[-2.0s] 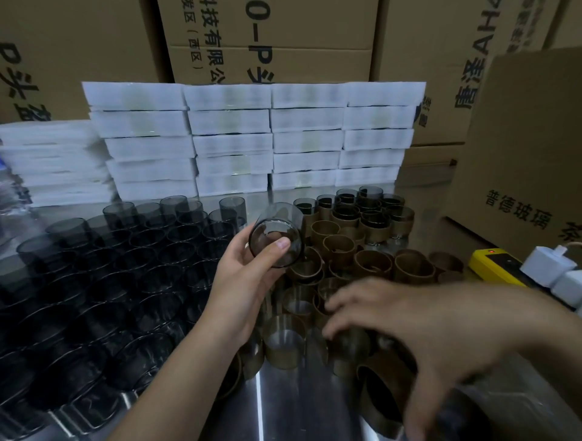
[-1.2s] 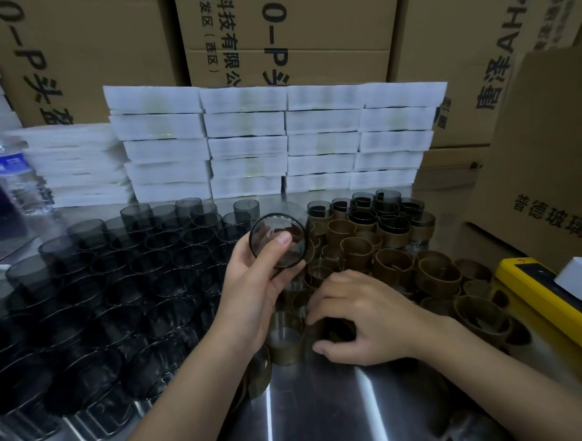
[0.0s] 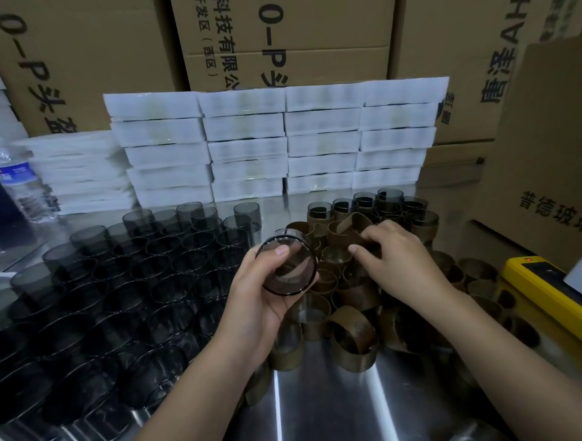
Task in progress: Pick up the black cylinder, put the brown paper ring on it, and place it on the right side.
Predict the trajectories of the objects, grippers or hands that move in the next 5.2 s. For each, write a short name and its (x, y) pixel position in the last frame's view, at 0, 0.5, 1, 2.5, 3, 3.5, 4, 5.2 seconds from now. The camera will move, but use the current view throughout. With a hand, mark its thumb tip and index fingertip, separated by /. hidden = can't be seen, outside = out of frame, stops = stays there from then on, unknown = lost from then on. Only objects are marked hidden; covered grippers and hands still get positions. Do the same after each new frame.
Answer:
smoky black glass cylinder: (286, 262) (266, 256) (285, 259) (286, 258) (269, 244) (281, 250) (275, 243) (304, 199)
brown paper ring: (350, 232) (339, 251) (332, 225) (302, 256) (276, 243) (284, 247) (275, 238) (309, 193)
left hand: (286, 249)/(297, 242) (257, 236)/(278, 236) (266, 237)/(280, 235) (309, 273)/(298, 239) (278, 250)/(269, 231) (286, 257)/(290, 235) (242, 225)/(278, 224) (305, 266)/(313, 253)
right hand: (348, 244)/(354, 241) (335, 255)/(341, 264) (339, 230)/(340, 251) (319, 246)/(297, 227) (280, 231)/(262, 227) (294, 224)/(278, 207) (268, 190)/(255, 229) (310, 187)/(310, 189)

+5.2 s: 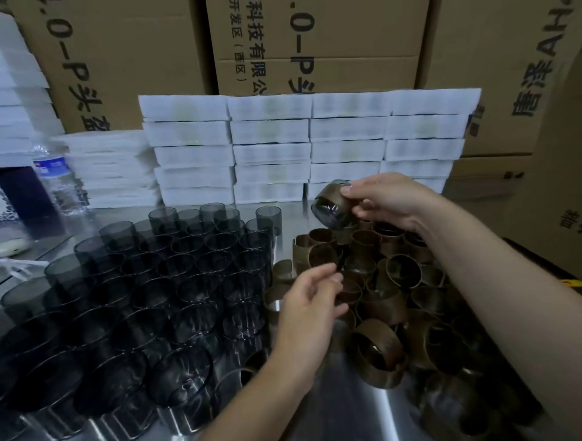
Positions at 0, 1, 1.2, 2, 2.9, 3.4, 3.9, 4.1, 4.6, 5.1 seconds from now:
smoky black glass cylinder: (333, 206) hidden hidden (320, 215) stops
brown paper ring: (336, 200) hidden hidden (320, 221) stops
smoky black glass cylinder: (268, 219) (268, 219) (268, 219) (338, 230) (299, 256) (300, 261) (320, 265) (327, 266) (326, 267) (331, 275)
brown paper ring: hidden hidden hidden hidden (378, 249) (359, 254) (344, 260) (343, 260) (322, 265) (326, 273)
left hand: (333, 274)/(342, 261) (324, 278)/(338, 275) (324, 277)/(338, 274) (351, 267)/(314, 231) (289, 247)/(308, 245) (304, 250)/(301, 241) (325, 250)/(320, 242) (341, 266)/(323, 238) (321, 274)/(320, 247) (331, 282)/(329, 254)
right hand: (339, 194)/(338, 196) (291, 219)/(268, 208) (276, 221)/(277, 222) (350, 209)/(346, 229) (357, 268)/(385, 274) (358, 272)/(359, 273) (348, 273)/(353, 277) (341, 283)/(347, 252) (334, 274)/(326, 237) (343, 270)/(331, 259)

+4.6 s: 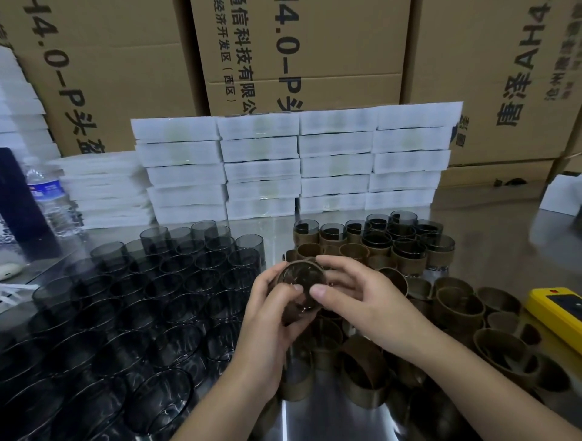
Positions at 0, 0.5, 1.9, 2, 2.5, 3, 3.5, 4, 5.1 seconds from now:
smoky black glass cylinder: (300, 287) (305, 295) (310, 309) (309, 308) (310, 307) (310, 309) (308, 309) (323, 303) (467, 264)
brown paper ring: (303, 284) (307, 292) (312, 303) (311, 303) (312, 302) (312, 303) (309, 304) (325, 289) (466, 270)
left hand: (301, 292)/(302, 265) (311, 301)/(310, 271) (278, 267)/(317, 271) (285, 269)/(316, 269) (284, 270)/(315, 266) (284, 268)/(316, 268) (285, 268)/(316, 272) (294, 274)/(290, 245) (286, 279)/(293, 265)
right hand: (311, 293)/(307, 255) (325, 288)/(312, 277) (320, 273)/(296, 274) (321, 271)/(296, 269) (325, 268)/(296, 271) (325, 268)/(294, 273) (322, 267)/(292, 274) (342, 297)/(350, 300) (457, 269)/(467, 270)

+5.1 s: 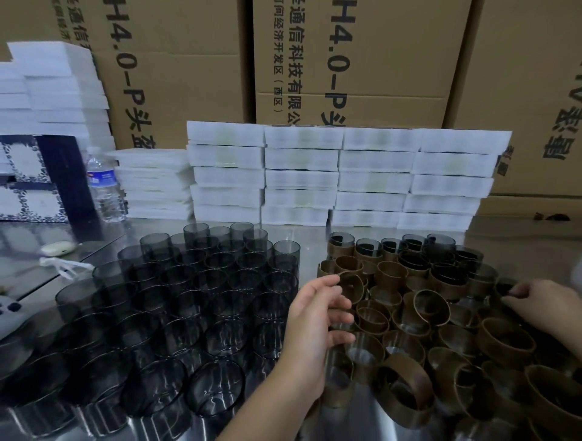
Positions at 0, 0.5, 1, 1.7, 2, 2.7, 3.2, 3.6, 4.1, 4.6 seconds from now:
smoky black glass cylinder: (269, 343) (269, 343) (280, 328) (296, 308) (324, 285) (293, 268) (280, 262) (281, 264) (332, 288) (342, 294)
brown paper ring: hidden hidden (291, 410) (291, 410) (291, 410) (291, 410) (303, 402) (352, 315) (373, 303) (367, 302)
left hand: (336, 288)/(344, 276) (337, 285)/(351, 278) (237, 247)/(248, 248) (245, 249)/(256, 253) (313, 252)/(302, 234) (290, 248)/(300, 248) (264, 238)/(291, 239) (274, 243)/(293, 241) (331, 252)/(349, 271) (378, 310)/(365, 273)
right hand: (499, 301)/(511, 303) (428, 317)/(430, 307) (293, 393)/(269, 351) (308, 312)/(300, 313) (340, 292)/(321, 291) (305, 343)/(313, 330) (275, 394)/(266, 376) (353, 293)/(352, 301) (376, 279)/(360, 263) (361, 289)/(359, 272)

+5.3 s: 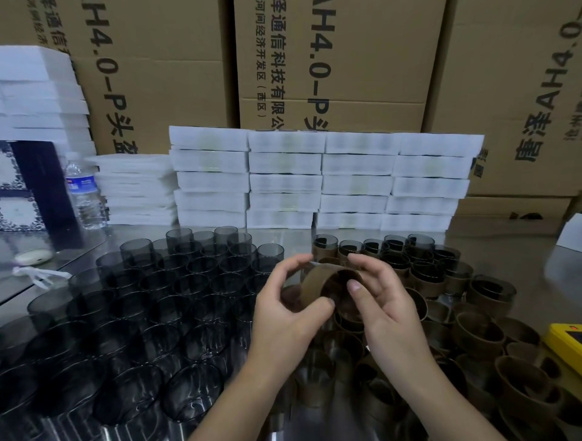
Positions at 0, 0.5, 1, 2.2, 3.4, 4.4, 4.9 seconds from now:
smoky black glass cylinder: (311, 287) (327, 281) (345, 284) (336, 283) (303, 238) (305, 255) (305, 255)
brown paper ring: (331, 291) (325, 277) (347, 280) (337, 280) (301, 241) (305, 262) (305, 262)
left hand: (333, 305)/(319, 259) (324, 278)/(323, 249) (337, 278)/(332, 244) (320, 267)/(331, 266) (287, 283)/(311, 284) (336, 305)/(343, 303) unknown
right hand: (348, 283)/(343, 258) (358, 268)/(320, 268) (381, 254)/(323, 265) (363, 264)/(322, 271) (309, 237)/(302, 231) (337, 284)/(323, 280) unknown

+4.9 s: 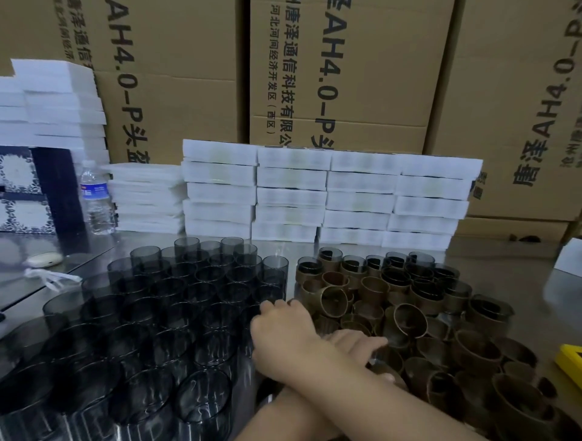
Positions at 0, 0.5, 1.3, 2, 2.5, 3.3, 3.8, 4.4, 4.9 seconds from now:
smoky black glass cylinder: hidden hidden (278, 291) (275, 290) (274, 288) (288, 290) (313, 301) (304, 289) (308, 294)
brown paper ring: hidden hidden (328, 334) (328, 334) (334, 321) (350, 302) (351, 299) (315, 288) (313, 291)

